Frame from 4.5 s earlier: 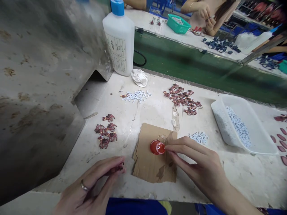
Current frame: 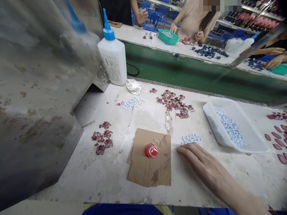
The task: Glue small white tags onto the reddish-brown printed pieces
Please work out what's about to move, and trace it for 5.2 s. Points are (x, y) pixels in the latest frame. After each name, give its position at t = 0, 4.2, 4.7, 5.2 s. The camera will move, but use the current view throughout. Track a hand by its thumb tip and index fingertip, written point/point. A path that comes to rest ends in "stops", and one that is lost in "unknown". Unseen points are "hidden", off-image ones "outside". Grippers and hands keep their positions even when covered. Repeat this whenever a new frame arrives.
right hand: (190, 158)/(179, 153) (190, 140)/(187, 140) (185, 145)/(182, 146) (188, 162)/(185, 161)

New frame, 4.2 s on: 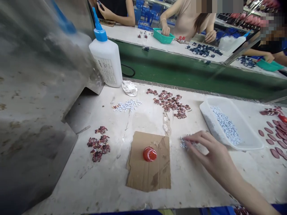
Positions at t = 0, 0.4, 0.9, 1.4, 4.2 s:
small white tag: hidden hidden (181, 157) (175, 160) hidden
right hand: (188, 141)/(185, 140) (183, 146)/(181, 147) (187, 163)/(184, 162) (180, 163)/(179, 164) (156, 126)/(152, 123)

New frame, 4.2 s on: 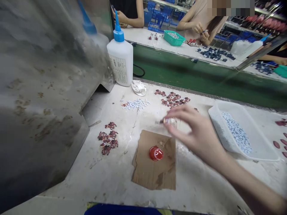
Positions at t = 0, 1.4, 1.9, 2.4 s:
reddish-brown printed piece: (165, 121) (156, 100) stops
right hand: (165, 125)/(161, 122) (193, 158)/(188, 156) (171, 159)/(167, 160) (171, 157)/(165, 159)

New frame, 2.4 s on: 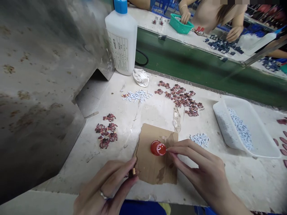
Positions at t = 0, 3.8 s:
reddish-brown printed piece: (132, 173) (165, 100)
right hand: (174, 153)/(169, 155) (189, 157)/(185, 158)

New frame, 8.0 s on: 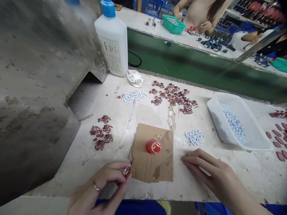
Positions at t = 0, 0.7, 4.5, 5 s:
right hand: (191, 164)/(183, 164) (167, 151)/(162, 151) (201, 164)/(188, 158) (190, 154)/(188, 156)

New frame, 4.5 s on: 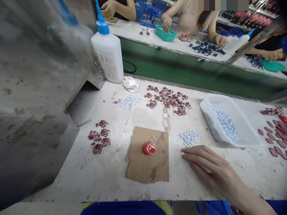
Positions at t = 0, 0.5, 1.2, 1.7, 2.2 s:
reddish-brown printed piece: hidden hidden (127, 173) (125, 172) (136, 172)
right hand: (195, 163)/(183, 158) (185, 154)/(183, 156) (168, 153)/(162, 153) (163, 153)/(157, 153) (167, 152)/(161, 152)

